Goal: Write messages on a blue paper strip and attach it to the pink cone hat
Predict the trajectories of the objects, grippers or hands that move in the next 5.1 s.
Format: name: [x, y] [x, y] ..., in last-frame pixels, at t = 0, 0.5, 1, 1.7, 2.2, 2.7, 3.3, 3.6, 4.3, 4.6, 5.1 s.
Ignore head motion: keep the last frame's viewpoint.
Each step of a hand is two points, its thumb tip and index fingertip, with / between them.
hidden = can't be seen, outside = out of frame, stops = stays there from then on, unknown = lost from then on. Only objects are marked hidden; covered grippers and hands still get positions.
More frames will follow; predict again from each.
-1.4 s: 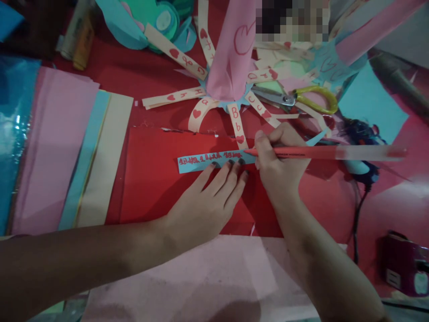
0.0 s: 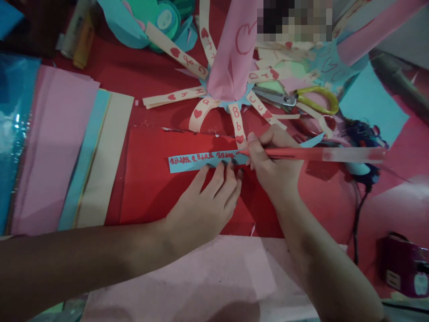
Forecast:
red pen: [310, 154] [313, 153] [314, 153] [317, 152] [318, 150] [319, 150] [321, 150] [320, 148] stops
right hand: [248, 136]/[260, 156] [250, 136]/[260, 158] [249, 136]/[261, 159] [255, 134]/[266, 157] [254, 138]/[264, 159] [253, 136]/[265, 159] [258, 134]/[268, 156] [256, 136]/[270, 157] stops

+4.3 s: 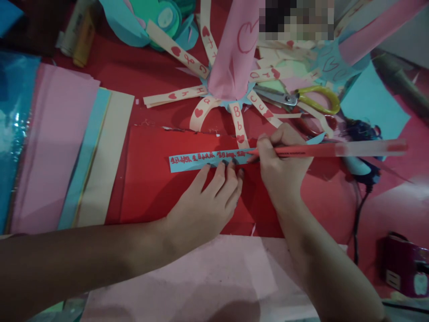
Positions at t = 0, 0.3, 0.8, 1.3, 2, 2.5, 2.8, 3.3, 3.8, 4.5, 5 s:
light blue paper strip with red writing: [243, 156] [243, 156] [243, 156] [243, 156] [243, 155] [243, 155] [243, 155] [243, 155] [235, 156] stops
red pen: [325, 149] [325, 150] [325, 147] [329, 145] [331, 145] [331, 144] [334, 143] [334, 143] [321, 148] [318, 149] [318, 150]
right hand: [258, 136]/[273, 156] [260, 136]/[273, 156] [259, 138]/[274, 157] [262, 136]/[275, 156] [264, 136]/[276, 155] [263, 135]/[277, 156] [266, 137]/[277, 156] [264, 136]/[277, 156] [253, 132]/[265, 155] [249, 133]/[261, 155] [253, 132]/[265, 157]

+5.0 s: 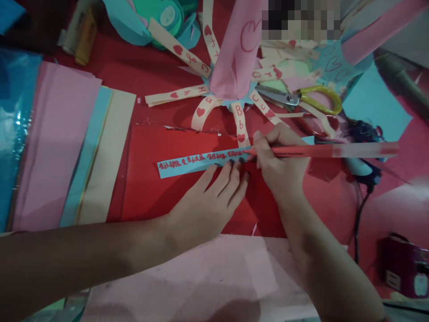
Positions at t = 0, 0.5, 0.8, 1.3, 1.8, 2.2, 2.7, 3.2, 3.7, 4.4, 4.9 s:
red pen: [320, 150] [322, 150] [324, 147] [322, 148] [330, 145] [330, 147] [330, 145] [330, 145] [333, 144] stops
right hand: [254, 132]/[267, 157] [256, 131]/[267, 155] [256, 134]/[269, 156] [258, 136]/[270, 158] [262, 133]/[273, 154] [262, 131]/[273, 154] [260, 134]/[274, 154] [259, 135]/[277, 156] [264, 135]/[277, 156] [267, 134]/[278, 155] [268, 136]/[277, 155]

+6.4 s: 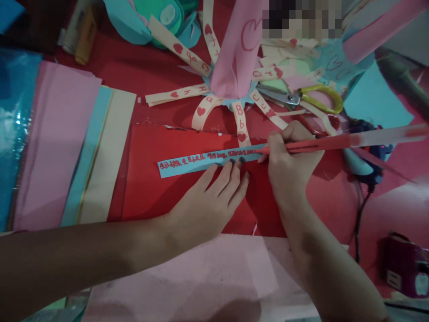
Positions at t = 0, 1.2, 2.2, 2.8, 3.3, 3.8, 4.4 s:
light blue paper strip with red writing: [235, 155] [235, 155] [235, 155] [224, 154] [220, 154] stops
red pen: [341, 141] [342, 140] [343, 139] [334, 139] [331, 142] [330, 146] [332, 145]
left hand: [232, 200]/[245, 175] [232, 199]/[246, 175] [231, 200]/[245, 176] [232, 199]/[240, 172] stops
right hand: [272, 135]/[279, 153] [271, 136]/[279, 154] [274, 132]/[280, 152] [264, 127]/[274, 151] [262, 126]/[270, 150] [262, 127]/[272, 151] [263, 131]/[273, 154]

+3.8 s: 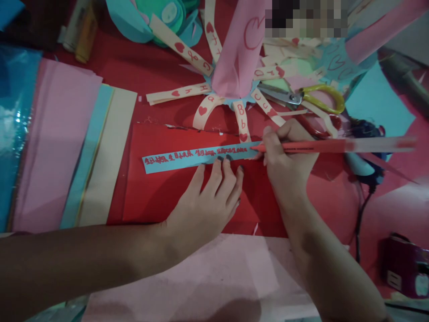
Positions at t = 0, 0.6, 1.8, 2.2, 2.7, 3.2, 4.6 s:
red pen: [332, 146] [335, 145] [338, 142] stops
right hand: [264, 126]/[274, 150] [265, 130]/[274, 153] [269, 131]/[278, 153] [272, 129]/[279, 150] [269, 132]/[279, 153] stops

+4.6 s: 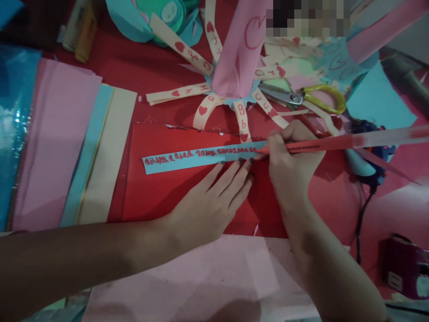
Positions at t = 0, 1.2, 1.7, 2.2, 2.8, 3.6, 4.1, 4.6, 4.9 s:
left hand: [231, 202]/[249, 178] [232, 198]/[241, 172] stops
right hand: [270, 133]/[282, 154] [266, 126]/[275, 149] [266, 127]/[273, 149] [263, 131]/[275, 152] [268, 130]/[277, 152] [268, 131]/[280, 153] stops

